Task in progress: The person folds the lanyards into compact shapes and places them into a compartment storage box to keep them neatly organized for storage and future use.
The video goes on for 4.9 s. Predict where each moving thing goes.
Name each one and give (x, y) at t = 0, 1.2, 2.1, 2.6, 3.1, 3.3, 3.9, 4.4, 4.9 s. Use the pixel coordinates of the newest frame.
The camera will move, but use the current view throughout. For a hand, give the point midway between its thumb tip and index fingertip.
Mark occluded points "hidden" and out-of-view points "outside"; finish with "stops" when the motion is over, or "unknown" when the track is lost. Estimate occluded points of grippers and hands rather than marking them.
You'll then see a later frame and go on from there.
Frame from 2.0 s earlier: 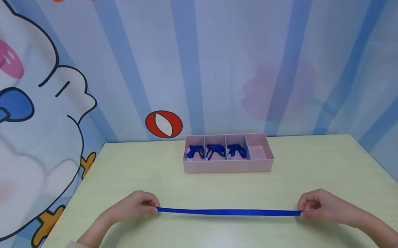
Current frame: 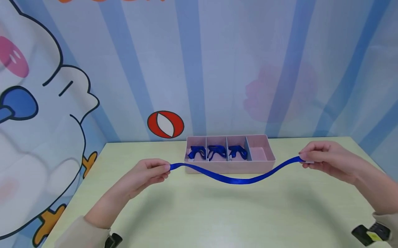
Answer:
blue lanyard with white clasp: (236, 180) (238, 193) (243, 182) (244, 182) (245, 185) (237, 170) (235, 157) (245, 176) (233, 175)
left hand: (173, 165) (221, 163) (231, 166) (233, 169) (231, 162) (228, 158) (212, 145) (207, 161) (202, 163)
right hand: (294, 154) (245, 157) (232, 159) (232, 163) (230, 158) (230, 159) (245, 169) (278, 182) (263, 181)

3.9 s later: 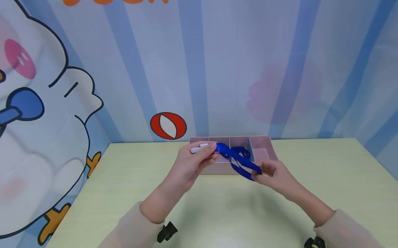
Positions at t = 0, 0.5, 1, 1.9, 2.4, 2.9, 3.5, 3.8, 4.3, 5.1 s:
blue lanyard with white clasp: (238, 158) (248, 177) (235, 176) (237, 166) (234, 167) (236, 171) (237, 171) (239, 173) (239, 176) (242, 175)
left hand: (214, 145) (209, 162) (205, 164) (202, 163) (200, 163) (204, 166) (209, 163) (211, 164) (220, 166) (234, 167)
right hand: (248, 170) (281, 184) (266, 182) (270, 160) (265, 160) (265, 165) (265, 162) (263, 162) (255, 165) (242, 166)

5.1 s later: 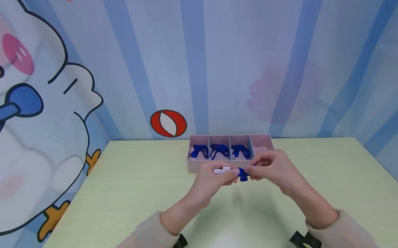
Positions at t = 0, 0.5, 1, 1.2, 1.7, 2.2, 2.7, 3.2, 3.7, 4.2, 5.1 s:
blue lanyard with white clasp: (243, 174) (243, 171) (238, 167) (237, 166) (238, 169) (239, 167) (245, 168) (253, 173) (242, 169) (244, 173) (240, 169)
left hand: (234, 166) (236, 165) (235, 165) (236, 165) (233, 164) (226, 163) (229, 167) (235, 172) (224, 165) (227, 170) (222, 167)
right hand: (242, 165) (241, 163) (238, 166) (237, 166) (239, 166) (244, 163) (251, 157) (253, 150) (251, 168) (253, 170) (254, 164)

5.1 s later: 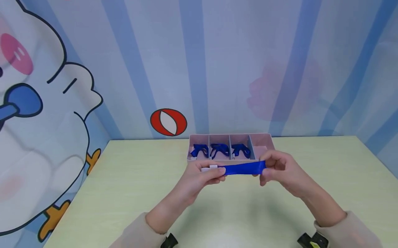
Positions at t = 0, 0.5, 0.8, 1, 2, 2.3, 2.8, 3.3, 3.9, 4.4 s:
left hand: (222, 166) (221, 165) (223, 166) (225, 167) (231, 166) (235, 166) (235, 167) (235, 168) (236, 168) (233, 166)
right hand: (254, 163) (248, 157) (250, 158) (251, 160) (247, 165) (242, 166) (239, 164) (237, 168) (240, 162) (242, 165)

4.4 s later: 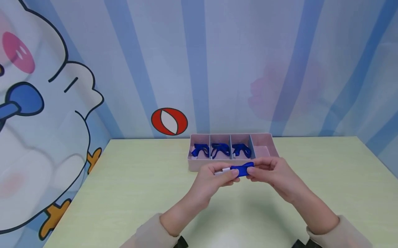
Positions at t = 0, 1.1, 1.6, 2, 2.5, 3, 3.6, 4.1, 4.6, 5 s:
blue lanyard with white clasp: (241, 169) (244, 176) (245, 173) (246, 169) (245, 166) (245, 160) (251, 150) (256, 145) (264, 143) (271, 147)
left hand: (234, 165) (236, 175) (239, 173) (241, 168) (238, 164) (238, 159) (245, 152) (251, 146) (258, 145) (261, 146)
right hand: (243, 165) (244, 171) (246, 168) (248, 163) (269, 141) (270, 141) (269, 143) stops

